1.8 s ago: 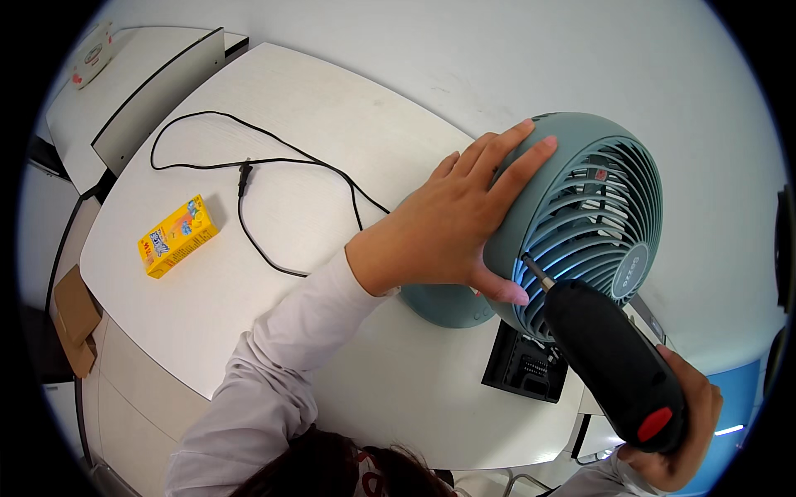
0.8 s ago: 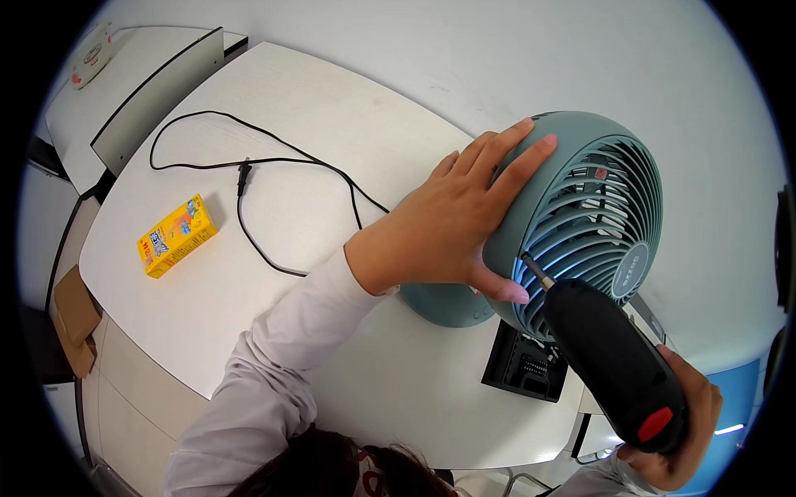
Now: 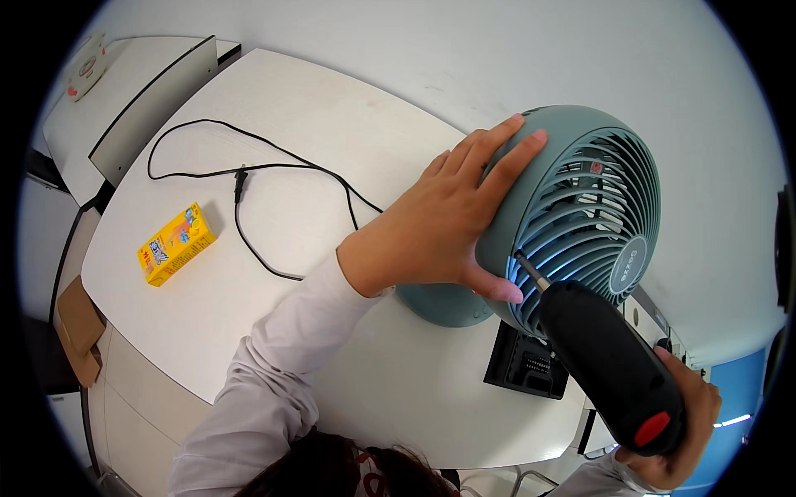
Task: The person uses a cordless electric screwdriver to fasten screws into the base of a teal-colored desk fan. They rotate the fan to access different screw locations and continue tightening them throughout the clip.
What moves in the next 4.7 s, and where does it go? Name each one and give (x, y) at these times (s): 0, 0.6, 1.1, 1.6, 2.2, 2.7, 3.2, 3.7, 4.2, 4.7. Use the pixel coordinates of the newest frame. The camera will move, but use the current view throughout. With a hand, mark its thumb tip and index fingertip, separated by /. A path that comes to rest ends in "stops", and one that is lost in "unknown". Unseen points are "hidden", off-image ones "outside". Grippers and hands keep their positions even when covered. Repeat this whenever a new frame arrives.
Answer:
black and red cordless screwdriver: (614, 369) (615, 445) (461, 403) (442, 383) (474, 378) stops
left hand: (506, 295)/(542, 135) (508, 293)/(545, 135) (468, 264)/(520, 120) (462, 265)/(515, 121) (481, 254)/(517, 126) (478, 256)/(514, 133) (479, 252)/(517, 129) (482, 257)/(520, 131) stops
right hand: (596, 468)/(654, 355) (613, 496)/(657, 439) (502, 423)/(471, 405) (466, 396)/(461, 382) (523, 377)/(537, 349) (566, 259)/(570, 246) (565, 255)/(575, 254) (562, 261)/(560, 240) (564, 246)/(567, 228) (566, 256)/(568, 233)

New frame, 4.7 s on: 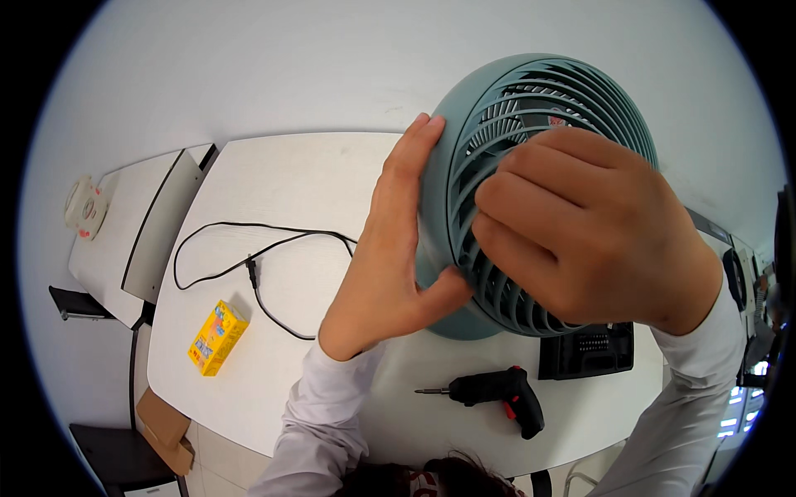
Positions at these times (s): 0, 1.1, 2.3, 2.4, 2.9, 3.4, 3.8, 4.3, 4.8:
teal desk fan: (532, 191) (517, 198) (522, 198) (522, 198) (522, 198) (522, 198) (522, 198) (522, 198) (529, 199)
black and red cordless screwdriver: (496, 389) (487, 388) (483, 387) (484, 386) (486, 380) (486, 382) (485, 386) (496, 399) (660, 354)
left hand: (444, 273)/(430, 129) (439, 304)/(426, 119) (392, 328)/(422, 222) (391, 324)/(423, 219) (407, 283)/(426, 240) (420, 290)/(447, 270) (327, 289)/(320, 297) (361, 328)/(359, 309) (493, 307)/(445, 161)
right hand: (528, 245)/(514, 222) (504, 409)/(525, 375) (503, 406)/(523, 372) (502, 407)/(522, 372) (499, 405)/(523, 370) (500, 406)/(525, 373) (498, 406)/(526, 375) (516, 429)/(529, 389) (663, 413)/(725, 298)

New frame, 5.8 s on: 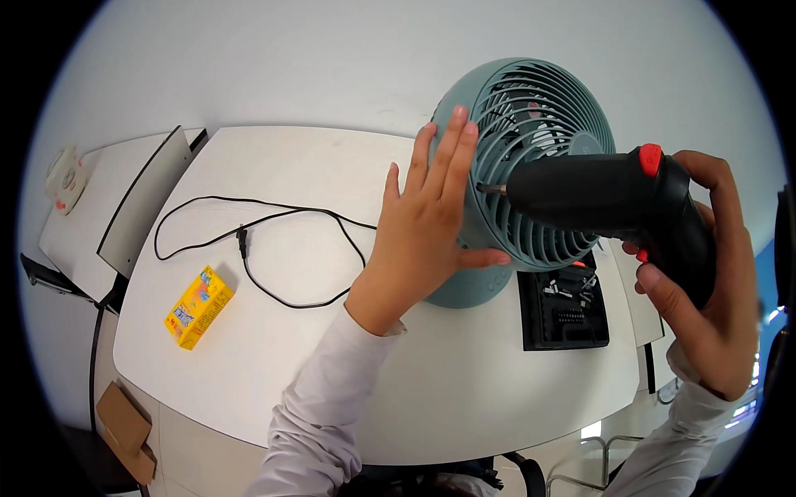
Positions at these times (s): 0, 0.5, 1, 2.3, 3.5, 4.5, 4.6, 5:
black and red cordless screwdriver: (606, 199) (600, 217) (582, 284) (539, 293) (548, 297) (569, 324) (564, 303) (570, 286)
right hand: (646, 275)/(676, 150) (642, 318)/(644, 163) (584, 418)/(594, 230) (584, 426)/(569, 267) (545, 452)/(571, 252) (584, 322)/(544, 302) (551, 399)/(553, 289) (540, 431)/(582, 247)

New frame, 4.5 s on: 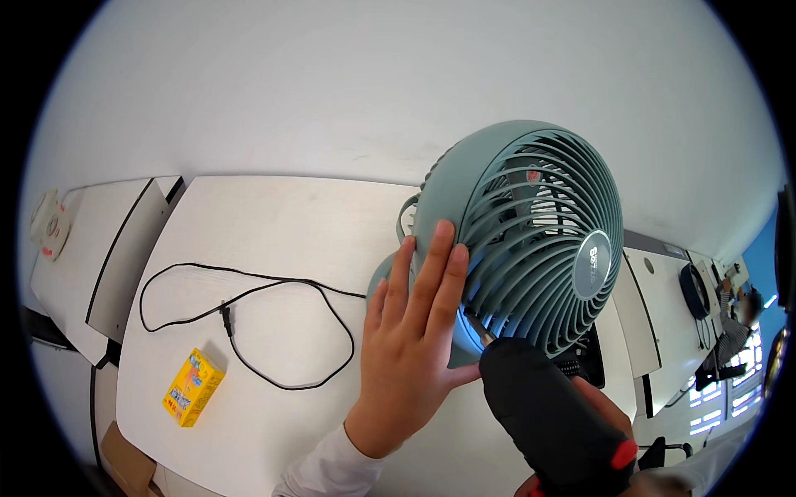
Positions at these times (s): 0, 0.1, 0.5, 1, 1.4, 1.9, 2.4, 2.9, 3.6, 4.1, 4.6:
teal desk fan: (510, 244) (501, 244) (511, 242) (508, 243) (518, 245) (518, 240) (515, 238) (500, 248) (496, 262) stops
black and red cordless screwdriver: (557, 420) (551, 419) (556, 422) (549, 421) (536, 426) (510, 423) (507, 418) (577, 370) (591, 347) (597, 342) (593, 348)
left hand: (478, 355)/(458, 243) (476, 355)/(455, 243) (480, 355)/(462, 241) (478, 355)/(455, 243) (484, 342)/(454, 241) (491, 349)/(447, 247) (489, 346)/(444, 247) (471, 341)/(439, 233) (494, 331)/(462, 237) unknown
right hand: (570, 425)/(534, 392) outside/(542, 396) outside/(574, 376) outside/(567, 376) outside/(556, 375) outside/(542, 380) outside/(539, 388) (574, 478)/(585, 315) (614, 438)/(610, 304) (617, 436)/(614, 298) (608, 446)/(616, 295)

